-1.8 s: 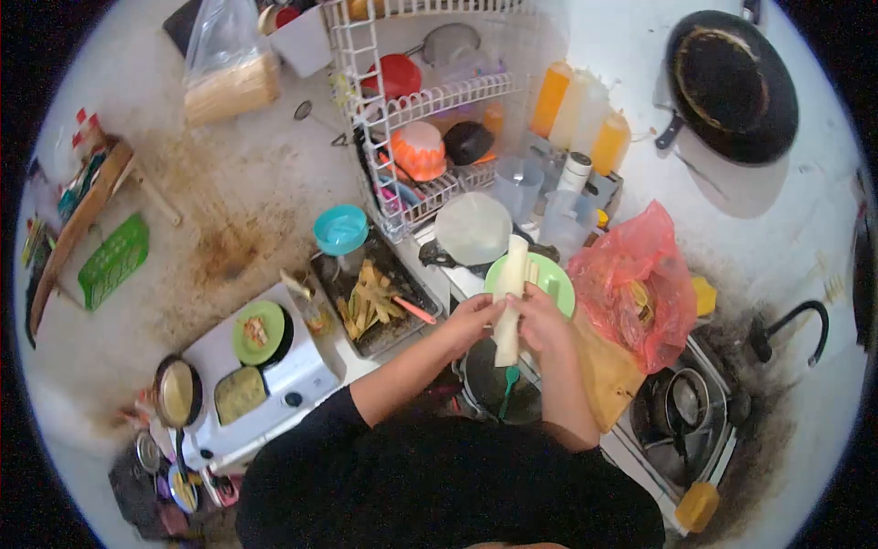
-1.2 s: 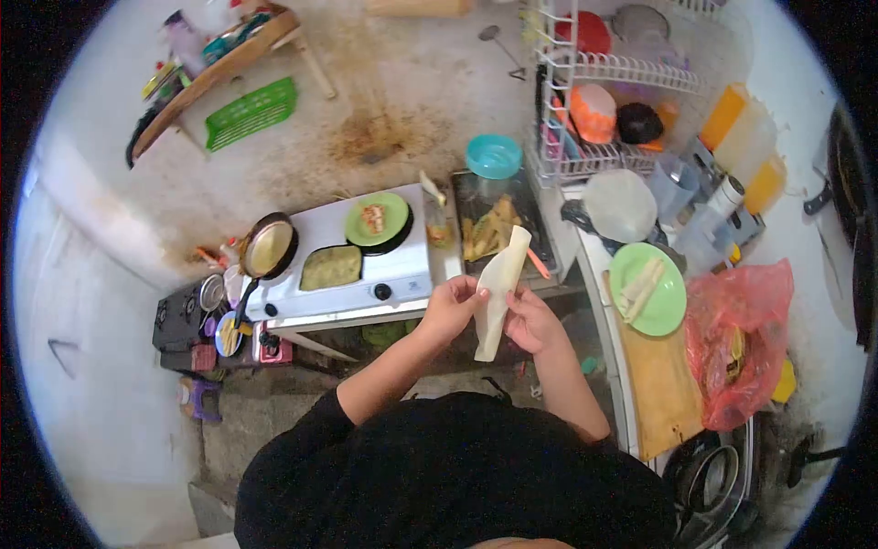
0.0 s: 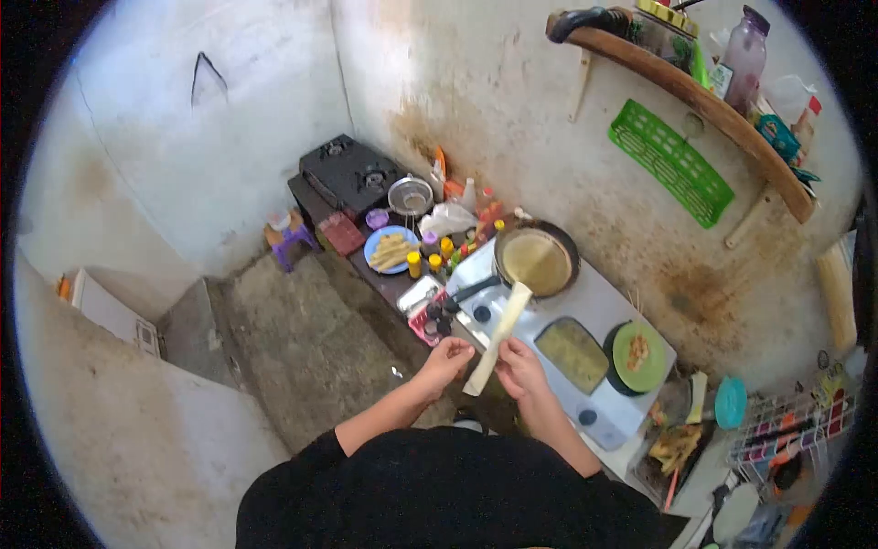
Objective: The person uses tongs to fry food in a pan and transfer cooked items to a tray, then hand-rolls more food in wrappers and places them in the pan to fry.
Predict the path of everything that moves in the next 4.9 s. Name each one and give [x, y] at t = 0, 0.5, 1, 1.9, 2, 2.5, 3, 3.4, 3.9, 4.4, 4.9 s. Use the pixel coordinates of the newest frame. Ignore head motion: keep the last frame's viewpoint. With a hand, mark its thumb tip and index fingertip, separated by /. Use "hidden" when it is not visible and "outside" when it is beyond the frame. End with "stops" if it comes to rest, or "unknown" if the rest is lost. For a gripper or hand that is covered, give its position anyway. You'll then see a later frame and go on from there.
long pale spring roll: [498, 339] [550, 240] [531, 253] [532, 266] stops
black and metal tongs: hidden hidden hidden hidden hidden hidden hidden [703, 470] [668, 449] [654, 390] [659, 386]
left hand: [472, 348]/[468, 346] [384, 323]/[383, 322] [387, 278]/[388, 278] [394, 252]/[396, 251] [430, 265]/[432, 264] [531, 384]/[536, 382] [534, 400]/[533, 399] [544, 403]/[545, 402] [623, 424]/[634, 415] [609, 404]/[623, 396] [616, 402]/[627, 393]
right hand: [501, 342]/[493, 335] [553, 239]/[557, 235] [530, 248]/[532, 246] [706, 351]/[706, 355] [706, 433]/[706, 434] [674, 485]/[680, 486] [687, 472]/[695, 476] [686, 487]/[687, 492] [645, 459]/[659, 434] [623, 420]/[627, 390] [623, 414]/[630, 381]

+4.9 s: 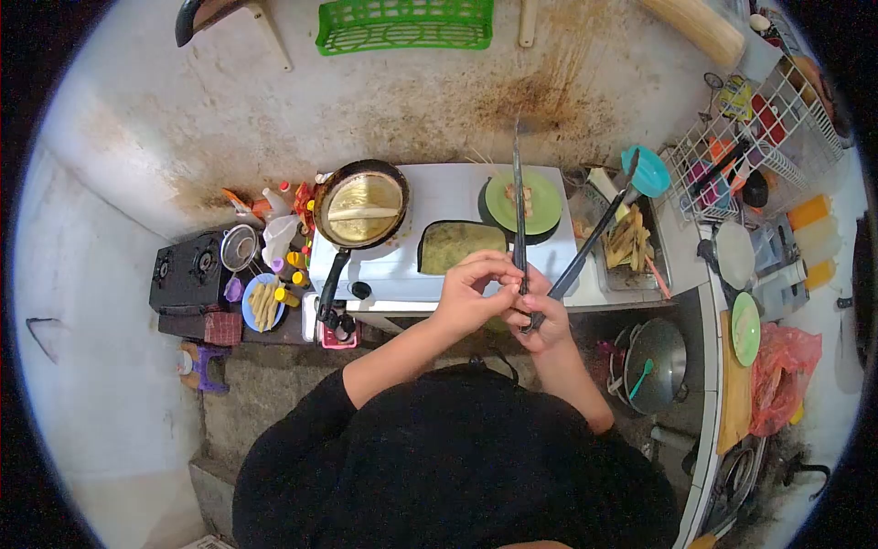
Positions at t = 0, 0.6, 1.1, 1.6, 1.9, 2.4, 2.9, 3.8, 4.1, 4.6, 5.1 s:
long pale spring roll: [364, 213] [364, 213] [364, 213] [347, 215] [340, 214] [322, 223] [322, 223] [313, 224] [317, 219] [318, 220] [338, 210]
black and metal tongs: [546, 240] [571, 222] [399, 223] [356, 222] [360, 218] [374, 214] [373, 221] [348, 237] [347, 234] [355, 230] [375, 213]
left hand: [514, 291]/[518, 274] [492, 268]/[490, 267] [366, 342]/[370, 319] [308, 348]/[309, 333] [299, 342]/[303, 328] stops
right hand: [529, 299]/[512, 258] [538, 267]/[536, 245] [434, 247]/[441, 221] [391, 227]/[384, 214] [386, 230]/[390, 212] [393, 222]/[412, 232] [392, 230]/[410, 234] [368, 256]/[385, 241] [368, 254]/[385, 237] [372, 251]/[391, 235] [400, 229]/[403, 209]

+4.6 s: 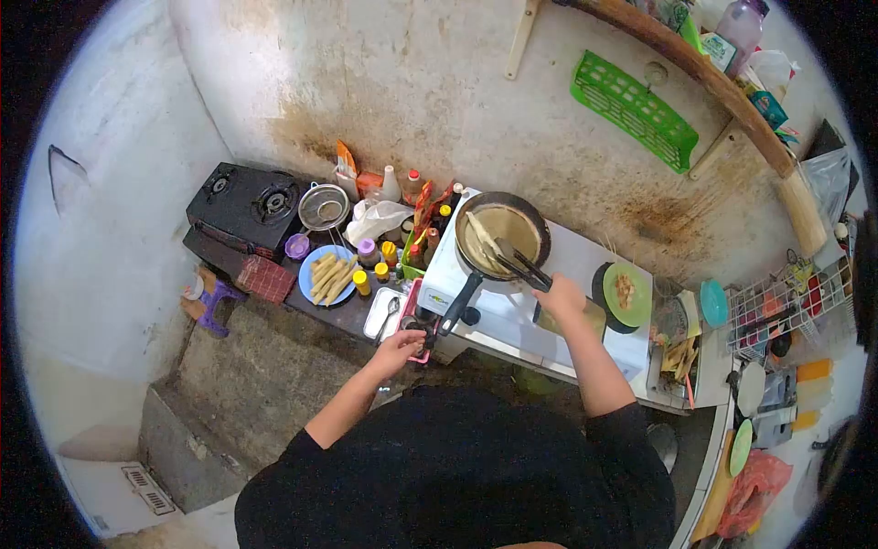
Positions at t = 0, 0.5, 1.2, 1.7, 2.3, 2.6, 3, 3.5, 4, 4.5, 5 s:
long pale spring roll: [484, 237] [506, 238] [504, 239] [504, 240] [505, 240] [508, 240] [505, 242] [495, 238] stops
black and metal tongs: [524, 268] [546, 260] [508, 249] [505, 245] [553, 267] [554, 268] [541, 268] [541, 254] [538, 254] stops
left hand: [420, 344]/[424, 336] [420, 344]/[423, 335] [416, 344]/[422, 334] [419, 341]/[424, 331] [406, 343]/[412, 333] [425, 336]/[433, 326] [422, 338]/[428, 328] [412, 337]/[419, 327] [403, 335]/[410, 325] [409, 334]/[415, 324] [403, 334]/[408, 325]
right hand: [536, 294]/[554, 287] [563, 286]/[574, 270] [530, 272]/[533, 262] [530, 267]/[531, 258] [577, 289]/[576, 285] [573, 286]/[574, 282] [564, 288]/[564, 284] [561, 276]/[570, 259] [560, 280]/[573, 264] [552, 278]/[566, 264] [551, 275]/[567, 259]

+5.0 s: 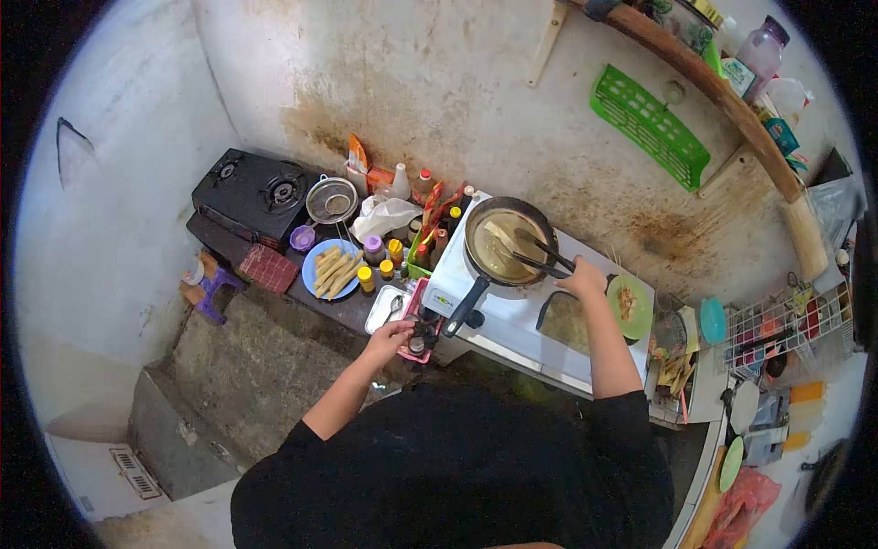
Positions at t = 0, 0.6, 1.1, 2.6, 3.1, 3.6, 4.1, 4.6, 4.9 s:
long pale spring roll: [506, 243] [509, 245] [515, 247] [524, 245] [510, 241] [510, 241] [510, 241] [530, 246] [527, 245]
black and metal tongs: [546, 257] [534, 270] [565, 278] [561, 285] [551, 282] [557, 270] [562, 272] [536, 258] [545, 263]
left hand: [408, 333]/[413, 325] [413, 332]/[418, 323] [413, 334]/[418, 324] [435, 332]/[441, 324] [432, 331]/[438, 321] [440, 332]/[440, 323] [449, 330]/[448, 323] [455, 339]/[439, 330] [446, 351]/[433, 341]
right hand: [559, 283]/[576, 269] [558, 300]/[565, 289] [574, 308]/[592, 300] [578, 308]/[576, 306] [558, 313]/[575, 305] [564, 301]/[581, 293] [575, 304]/[588, 294] [556, 286]/[562, 275] [567, 290]/[571, 278]

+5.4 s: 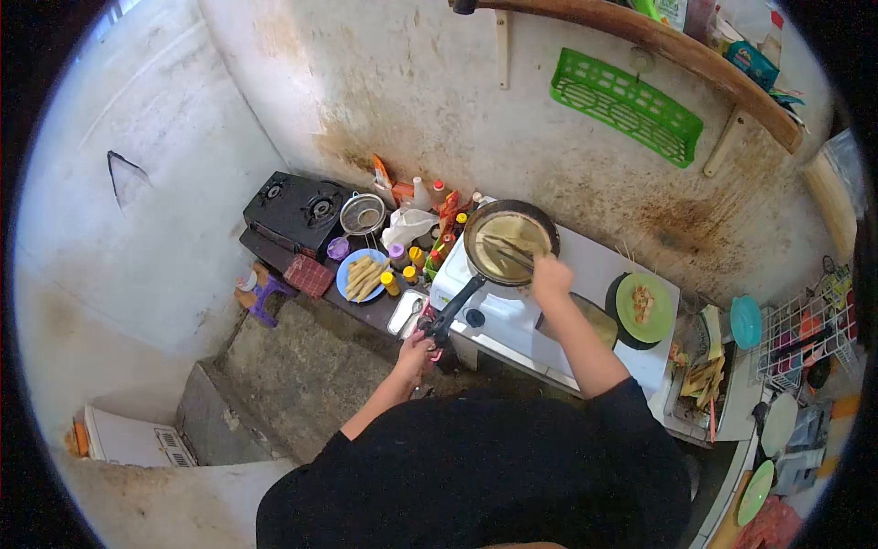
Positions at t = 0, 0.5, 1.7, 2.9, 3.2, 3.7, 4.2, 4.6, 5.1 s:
black and metal tongs: [513, 251] [548, 274] [555, 278] [557, 264] [574, 255] [567, 258] [549, 255] [507, 250] [509, 259]
left hand: [431, 340]/[425, 332] [432, 337]/[430, 331] [457, 322]/[457, 316] [443, 332]/[443, 327] [443, 337]/[443, 331] [449, 339]/[448, 333] [458, 348]/[457, 341] [454, 343]/[452, 337] [419, 327]/[419, 320]
right hand: [539, 268]/[540, 259] [559, 314]/[577, 302] [558, 312]/[573, 306] [577, 286]/[590, 274] [593, 280]/[607, 266] [582, 280]/[593, 265] [575, 272]/[576, 266] [531, 259]/[530, 254] [540, 279]/[539, 273]

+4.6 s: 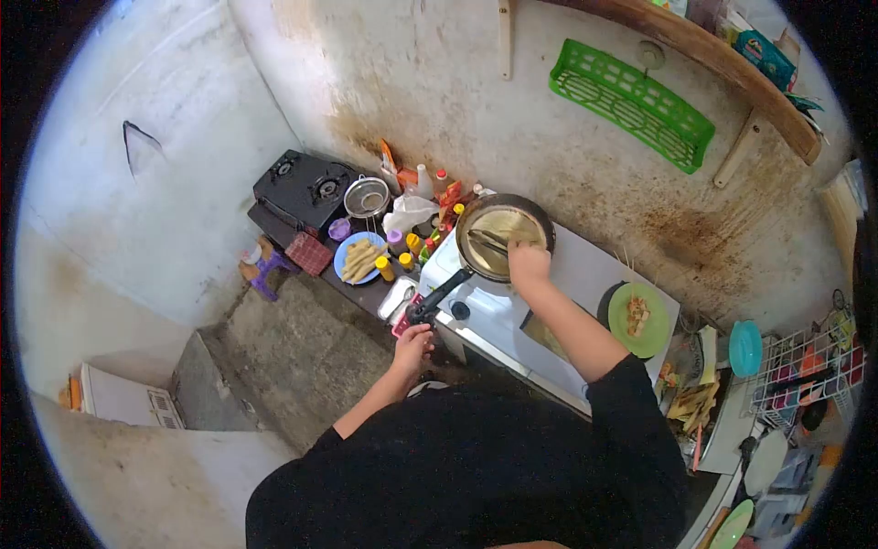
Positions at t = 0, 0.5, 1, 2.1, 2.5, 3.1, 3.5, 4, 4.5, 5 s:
black and metal tongs: [494, 243] [494, 252] [484, 263] [478, 257] [513, 277] [519, 273] [503, 275] [492, 273] [497, 278] [491, 266]
frying pan with black handle: [505, 237] [495, 232] [487, 229] [486, 228] [489, 228] [490, 231] [488, 232] [488, 231] [489, 230] [481, 226]
left hand: [429, 333]/[428, 326] [397, 313]/[399, 306] [399, 298]/[404, 294] [407, 295]/[412, 293] [412, 295]/[414, 271] [410, 302]/[418, 299] [405, 302]/[413, 299] [409, 307]/[419, 281] [408, 296]/[417, 293] [389, 294]/[396, 287]
right hand: [518, 256]/[517, 250] [524, 277]/[524, 270] [505, 292]/[510, 279] [503, 287]/[505, 271] [512, 316]/[538, 310] [519, 305]/[532, 324] [502, 305]/[516, 324] [490, 303]/[507, 325] [488, 310]/[506, 330] [492, 296]/[501, 315]

